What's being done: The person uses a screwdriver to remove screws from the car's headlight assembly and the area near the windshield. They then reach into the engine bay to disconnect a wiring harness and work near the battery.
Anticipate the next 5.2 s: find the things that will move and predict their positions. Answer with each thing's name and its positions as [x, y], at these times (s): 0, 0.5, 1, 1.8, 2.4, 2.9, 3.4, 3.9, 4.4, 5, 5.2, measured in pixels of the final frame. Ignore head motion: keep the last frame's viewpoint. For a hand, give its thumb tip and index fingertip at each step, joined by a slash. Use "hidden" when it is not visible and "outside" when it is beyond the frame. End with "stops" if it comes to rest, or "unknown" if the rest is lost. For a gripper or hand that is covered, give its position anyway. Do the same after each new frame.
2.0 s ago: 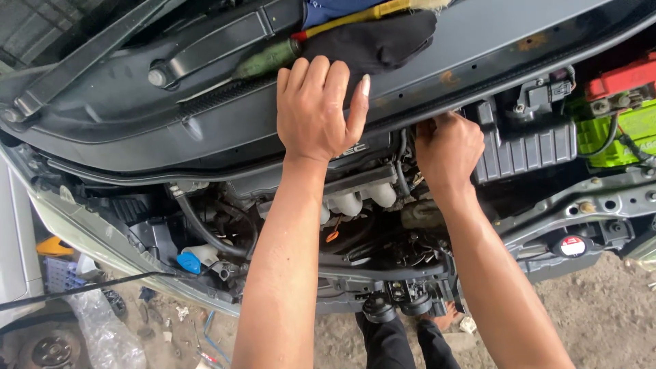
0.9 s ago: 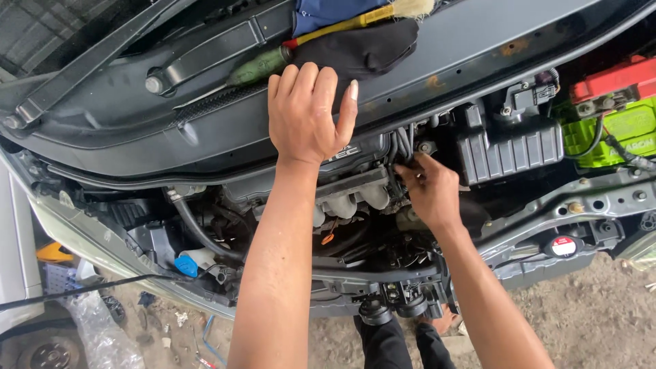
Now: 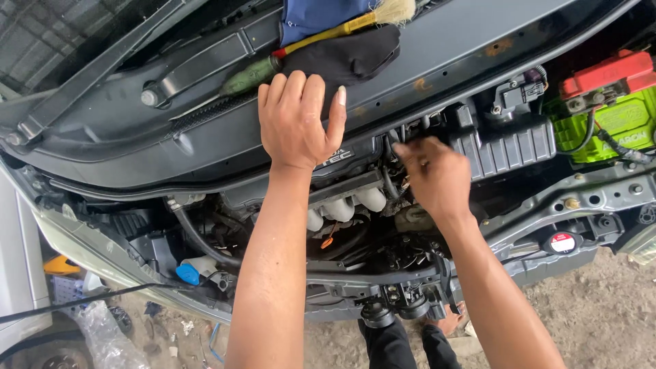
right hand: [397, 148]/[412, 158] [422, 123]/[428, 121] [443, 112]/[442, 116] [450, 114]/[451, 118] [468, 102]/[475, 110] [471, 87]/[508, 69] [498, 88]/[521, 69] [543, 71]/[538, 86] [549, 74]/[539, 97] stops

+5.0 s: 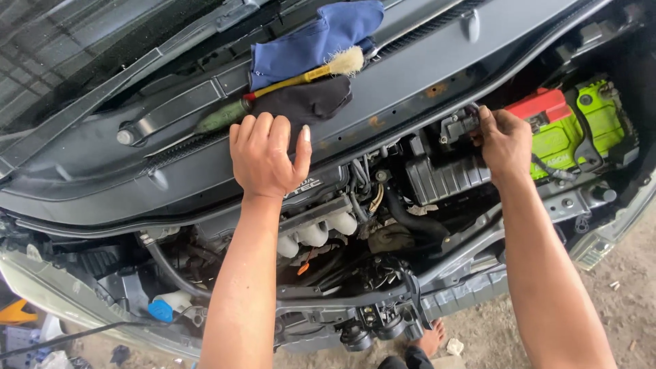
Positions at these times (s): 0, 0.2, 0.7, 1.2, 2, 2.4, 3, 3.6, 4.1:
right hand: [481, 107]/[475, 122] [482, 106]/[476, 123] [487, 111]/[479, 125] [478, 111]/[474, 122] [479, 114]/[477, 120] [480, 113]/[479, 117] [479, 114]/[479, 118] [471, 110]/[470, 124] [464, 118]/[472, 132]

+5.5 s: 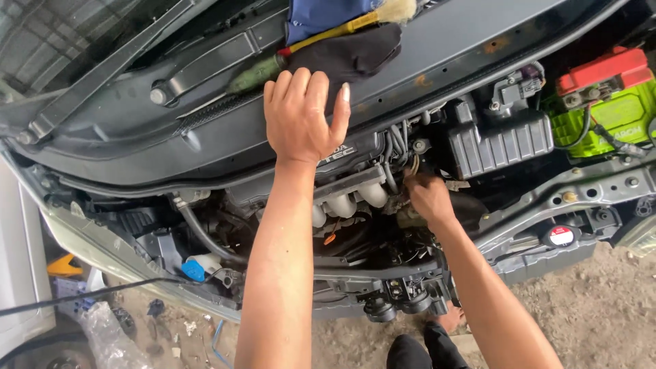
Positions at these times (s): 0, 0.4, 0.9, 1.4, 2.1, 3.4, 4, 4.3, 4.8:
left hand: [346, 89]/[323, 103] [344, 87]/[320, 101] [347, 86]/[324, 101] [349, 84]/[323, 103] [350, 87]/[323, 107] [355, 83]/[325, 108] [347, 84]/[325, 109] [411, 169]/[403, 189] [551, 154]/[570, 115]
right hand: [411, 174]/[409, 194] [399, 184]/[408, 190] [390, 185]/[396, 182] [392, 180]/[393, 174] [394, 168]/[392, 171] [393, 183]/[394, 181] [406, 199]/[406, 188] [575, 177]/[575, 169] [575, 148]/[574, 149]

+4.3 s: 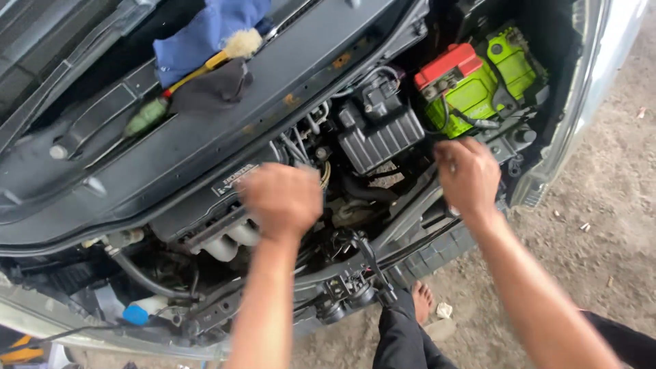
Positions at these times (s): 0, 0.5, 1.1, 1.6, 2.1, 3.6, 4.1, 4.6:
left hand: [300, 175]/[299, 194] [420, 140]/[419, 106] [426, 131]/[411, 94] [420, 141]/[410, 95] [421, 139]/[412, 93] [417, 143]/[412, 93] [421, 138]/[411, 94] [422, 137]/[411, 95]
right hand: [440, 155]/[438, 149] [440, 131]/[439, 132] [434, 127]/[439, 130] [426, 133]/[417, 131] [426, 129]/[421, 127] [433, 127]/[411, 105] [443, 118]/[450, 105] [456, 114]/[462, 111]

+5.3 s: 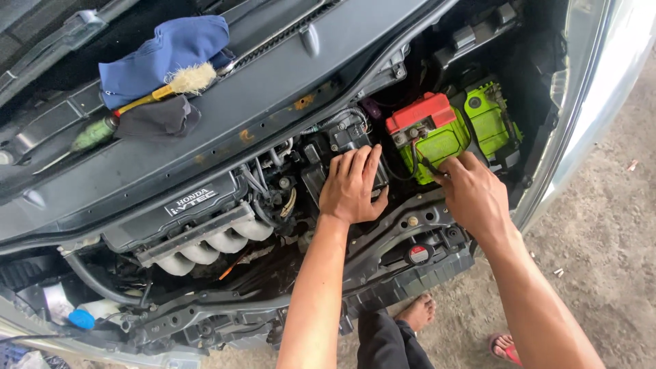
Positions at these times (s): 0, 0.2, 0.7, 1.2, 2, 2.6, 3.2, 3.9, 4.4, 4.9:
right hand: [438, 181]/[446, 173] [441, 182]/[445, 176] [453, 181]/[459, 175] [459, 179]/[462, 179] [466, 184]/[456, 173] [429, 166]/[430, 163] [411, 171]/[427, 158] [479, 22]/outside [476, 27]/[481, 22] [475, 31]/[478, 30]

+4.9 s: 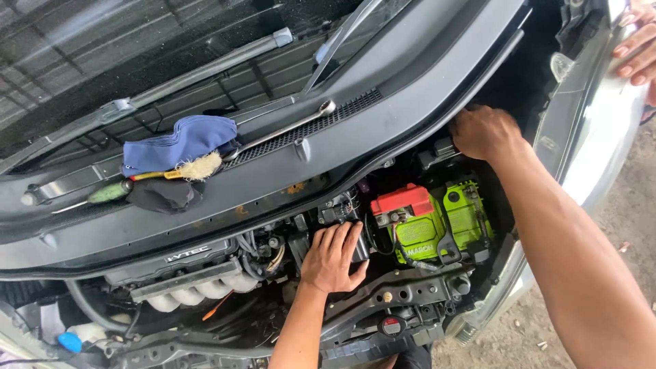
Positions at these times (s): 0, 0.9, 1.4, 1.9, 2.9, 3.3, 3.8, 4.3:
right hand: [454, 129]/[460, 125] [451, 127]/[460, 129] [449, 126]/[450, 124] [455, 127]/[458, 128] [448, 120]/[463, 134] [448, 114]/[461, 130] [444, 119]/[456, 127] [467, 240]/[478, 230]

